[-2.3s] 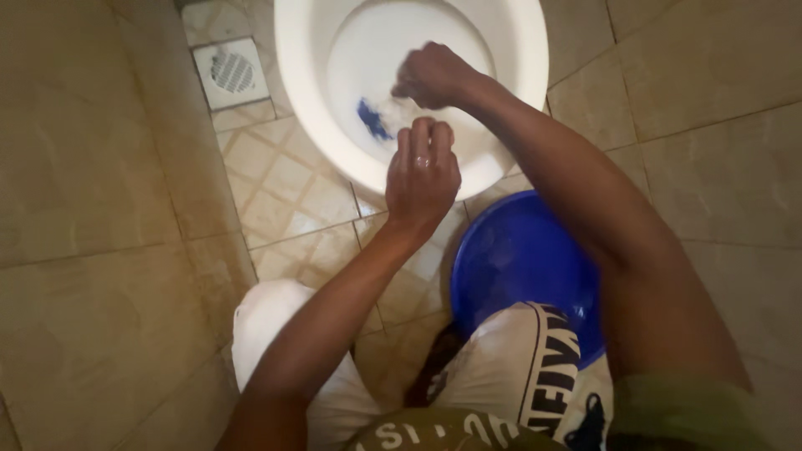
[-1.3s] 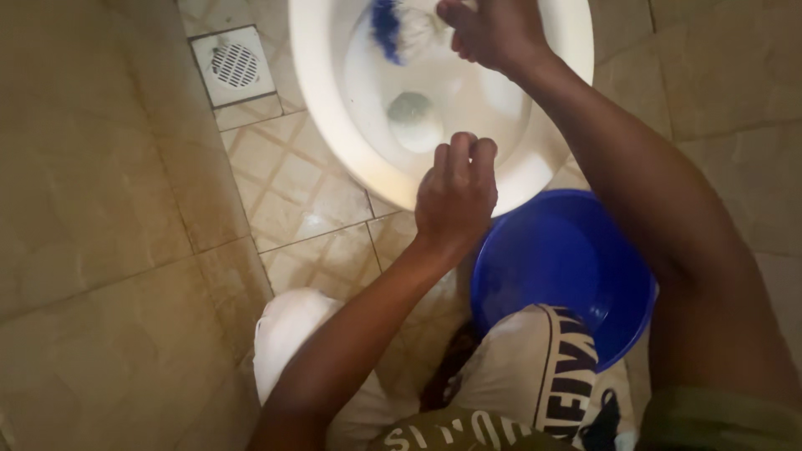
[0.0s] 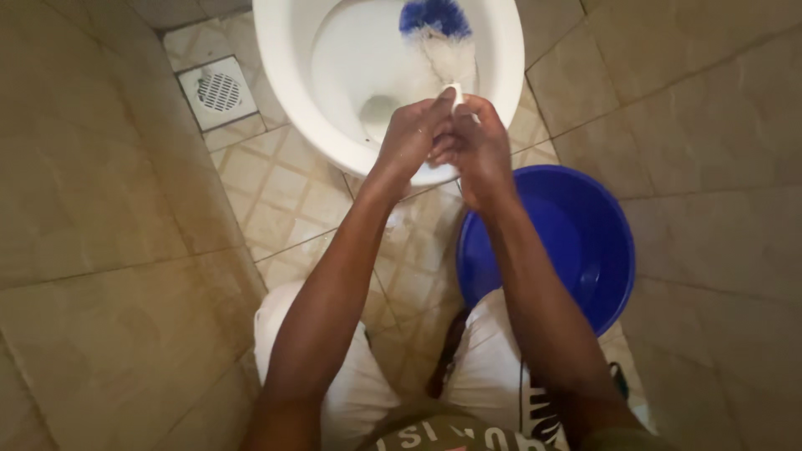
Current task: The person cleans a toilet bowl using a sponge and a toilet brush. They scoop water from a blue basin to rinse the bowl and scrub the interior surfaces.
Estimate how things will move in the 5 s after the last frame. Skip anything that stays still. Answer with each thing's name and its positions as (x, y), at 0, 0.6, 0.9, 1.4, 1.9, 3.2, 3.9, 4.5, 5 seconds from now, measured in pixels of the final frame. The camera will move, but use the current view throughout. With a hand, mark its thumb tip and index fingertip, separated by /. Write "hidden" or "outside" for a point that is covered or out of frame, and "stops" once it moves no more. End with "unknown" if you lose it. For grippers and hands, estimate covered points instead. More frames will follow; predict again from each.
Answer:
white and blue toilet brush: (449, 63) (424, 67) (416, 65) (412, 76) (399, 76) (380, 51) (415, 49) (440, 54) (448, 55)
left hand: (443, 91)/(456, 117) (416, 80)/(438, 98) (413, 77)/(433, 92) (426, 83)/(438, 87) (403, 79)/(421, 80) (368, 61)/(398, 79) (417, 70)/(411, 77) (433, 74)/(447, 86) (433, 70)/(456, 82)
right hand: (456, 115)/(452, 100) (603, 198)/(589, 198) (562, 268)/(554, 265) (559, 137)/(542, 132) (587, 186)/(584, 190) (520, 95)/(514, 89) (483, 101)/(479, 102) (453, 114)/(455, 100) (493, 92)/(493, 82)

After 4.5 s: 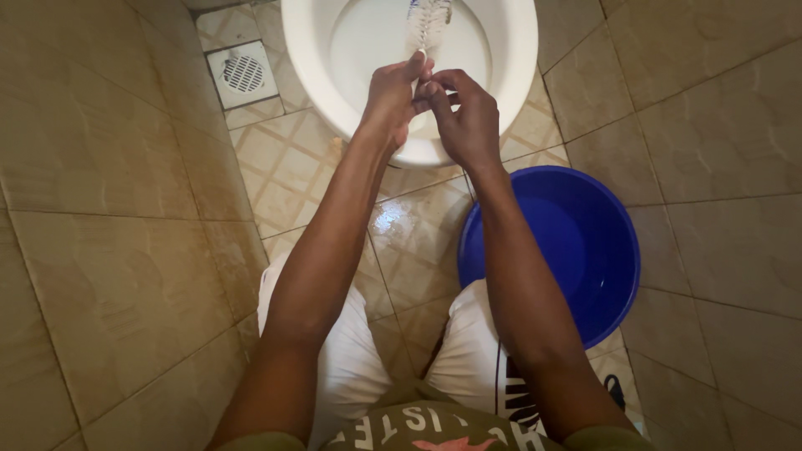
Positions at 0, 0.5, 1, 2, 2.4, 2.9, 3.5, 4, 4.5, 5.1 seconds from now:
white and blue toilet brush: (425, 35) (430, 34) (406, 19) (382, 61) (392, 40) (387, 43) (400, 39) (385, 51) (393, 48) (382, 35)
left hand: (418, 53)/(432, 67) (415, 47)/(437, 60) (396, 19)/(397, 43) (343, 60)/(340, 58) (363, 45)/(358, 34) (364, 47)/(359, 36) (361, 47)/(364, 42) (344, 62)/(345, 56) (357, 58)/(352, 58) (354, 39)/(350, 37)
right hand: (429, 86)/(433, 75) (465, 66)/(467, 59) (498, 61)/(493, 59) (544, 49)/(535, 47) (537, 53)/(529, 51) (537, 53)/(529, 53) (536, 53)/(528, 52) (536, 53)/(528, 53) (541, 50)/(533, 50) (554, 50)/(545, 49)

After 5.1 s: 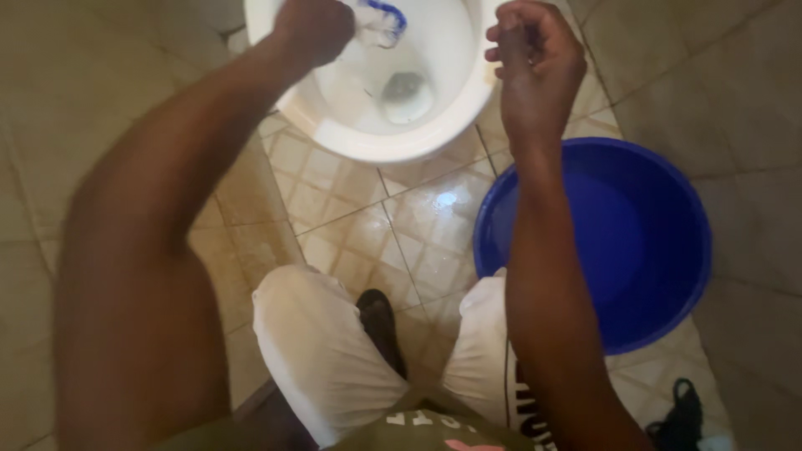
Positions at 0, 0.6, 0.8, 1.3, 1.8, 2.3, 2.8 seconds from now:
white and blue toilet brush: (367, 21) (360, 25) (394, 10) (379, 42) (360, 45) (353, 58) outside
left hand: (338, 31)/(335, 29) (332, 36)/(331, 35) (353, 39)/(345, 33) (343, 49)/(338, 43) (330, 35)/(329, 32) (335, 34)/(334, 27) (354, 20)/(345, 21)

